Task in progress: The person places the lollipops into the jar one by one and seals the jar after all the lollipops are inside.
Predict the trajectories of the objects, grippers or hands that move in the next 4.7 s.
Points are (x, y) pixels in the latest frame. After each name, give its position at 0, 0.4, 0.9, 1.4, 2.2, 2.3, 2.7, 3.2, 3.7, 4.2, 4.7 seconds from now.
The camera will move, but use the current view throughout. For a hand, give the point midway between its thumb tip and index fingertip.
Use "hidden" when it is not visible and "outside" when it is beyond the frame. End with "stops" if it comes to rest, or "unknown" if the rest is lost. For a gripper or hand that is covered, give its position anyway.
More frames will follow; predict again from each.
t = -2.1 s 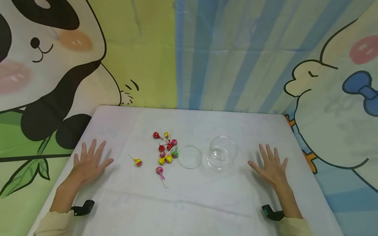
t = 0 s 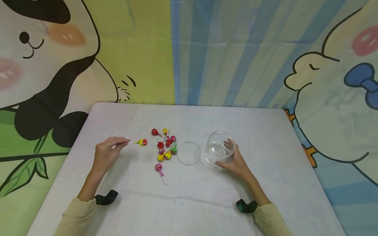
yellow lollipop: (142, 142) (162, 129) (193, 132) (211, 130) (223, 149) (223, 150) (222, 154) (219, 153) (217, 154) stops
left hand: (125, 143) (145, 130) (173, 128) (194, 126) (218, 142) (219, 143) (222, 147) (221, 147) (220, 148) (220, 141) (178, 158)

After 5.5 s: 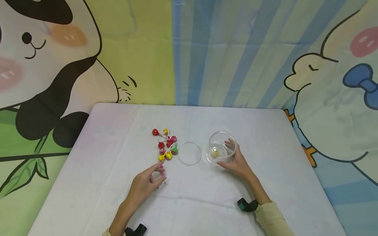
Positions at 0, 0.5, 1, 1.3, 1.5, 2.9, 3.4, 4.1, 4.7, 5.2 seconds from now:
pink lollipop: (161, 168) (159, 166) (156, 165) (153, 163) (151, 163) (205, 137) (220, 145) (218, 149) (217, 149) (213, 145)
left hand: (163, 172) (164, 179) (161, 172) (145, 166) (136, 170) (186, 138) (212, 137) (217, 142) (217, 143) (184, 154)

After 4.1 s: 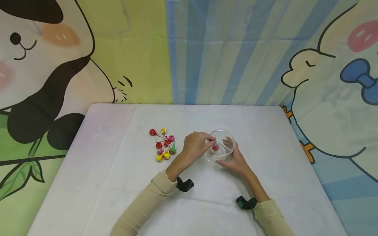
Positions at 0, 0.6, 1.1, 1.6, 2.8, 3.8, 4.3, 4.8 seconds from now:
pink lollipop: (159, 151) (159, 151) (159, 151) (159, 151) (159, 151) (165, 149) (182, 144) (214, 146)
left hand: (215, 141) (215, 142) (181, 154) (155, 165) (151, 154) (150, 149) (168, 140) (204, 136)

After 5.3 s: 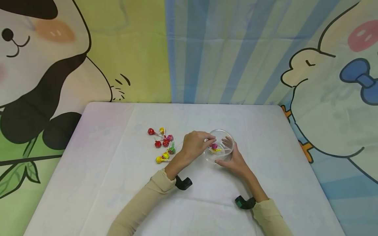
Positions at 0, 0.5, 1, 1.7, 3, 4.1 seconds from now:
pink lollipop: (214, 146) (213, 147) (205, 150) stops
yellow lollipop: (159, 160) (159, 160) (159, 160) (159, 160) hidden (144, 157)
left hand: (214, 140) (215, 141) (192, 139) (165, 158) (163, 159) (128, 168)

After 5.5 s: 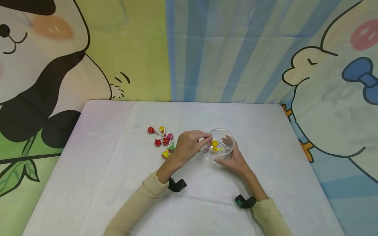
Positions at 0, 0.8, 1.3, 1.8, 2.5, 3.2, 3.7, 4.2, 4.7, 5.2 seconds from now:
red lollipop: (158, 143) (158, 143) (158, 143) (158, 143) (158, 143) (158, 143) (159, 144) (161, 143) (197, 138) (217, 144)
left hand: (210, 139) (218, 143) (215, 141) (172, 149) (154, 139) (153, 137) (143, 150) (151, 143) (186, 133) (214, 137)

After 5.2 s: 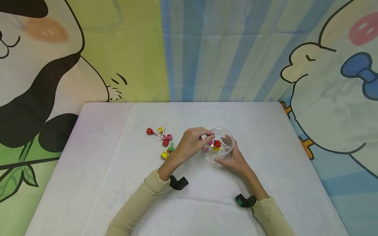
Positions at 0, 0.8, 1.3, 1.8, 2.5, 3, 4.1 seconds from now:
left hand: (213, 137) (214, 140) (215, 142) (202, 138) (164, 148) (163, 148) (152, 132)

